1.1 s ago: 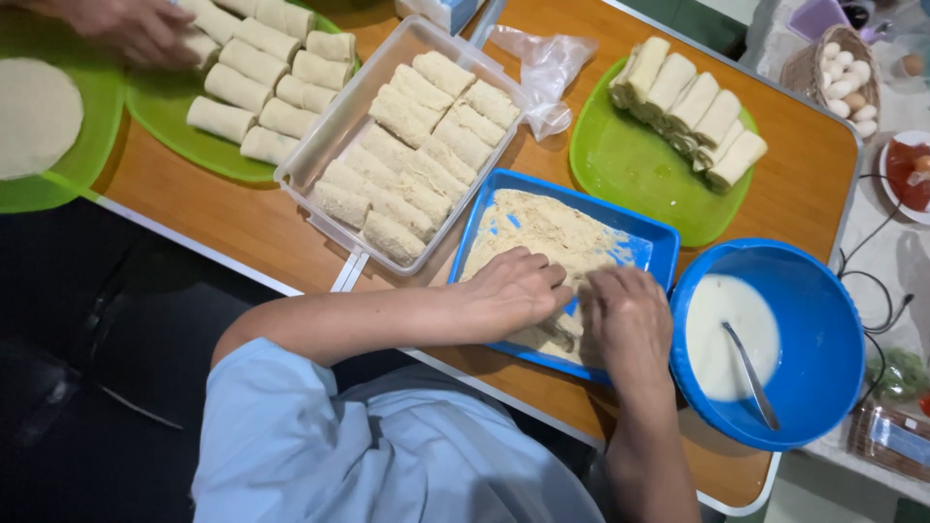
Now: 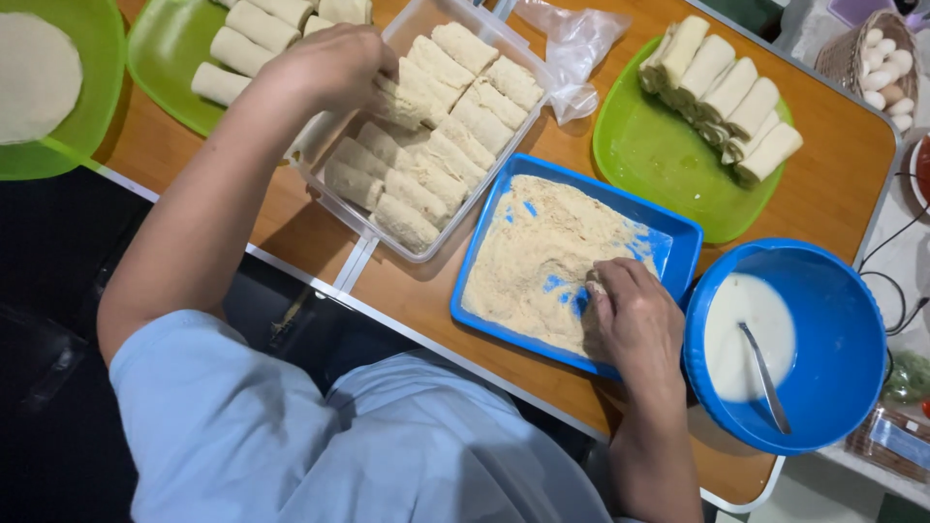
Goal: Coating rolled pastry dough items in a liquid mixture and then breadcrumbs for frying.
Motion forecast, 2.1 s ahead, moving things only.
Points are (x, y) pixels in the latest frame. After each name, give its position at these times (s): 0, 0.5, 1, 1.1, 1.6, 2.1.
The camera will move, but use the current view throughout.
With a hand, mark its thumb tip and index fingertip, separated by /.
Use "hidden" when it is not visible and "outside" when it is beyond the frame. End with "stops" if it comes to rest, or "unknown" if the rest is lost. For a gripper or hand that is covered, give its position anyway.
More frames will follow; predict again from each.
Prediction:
breadcrumb-coated pastry roll: (395, 103) (406, 118) (423, 117) stops
left hand: (376, 108)/(389, 77) (388, 120)/(399, 88) (495, 175)/(511, 172) (545, 277)/(580, 241) (563, 299)/(598, 264) (566, 300)/(577, 290)
right hand: (595, 287)/(598, 268) (591, 291)/(594, 271) (609, 294)/(613, 284) (611, 295)/(618, 286) (604, 307)/(614, 262) (600, 306)/(606, 293)

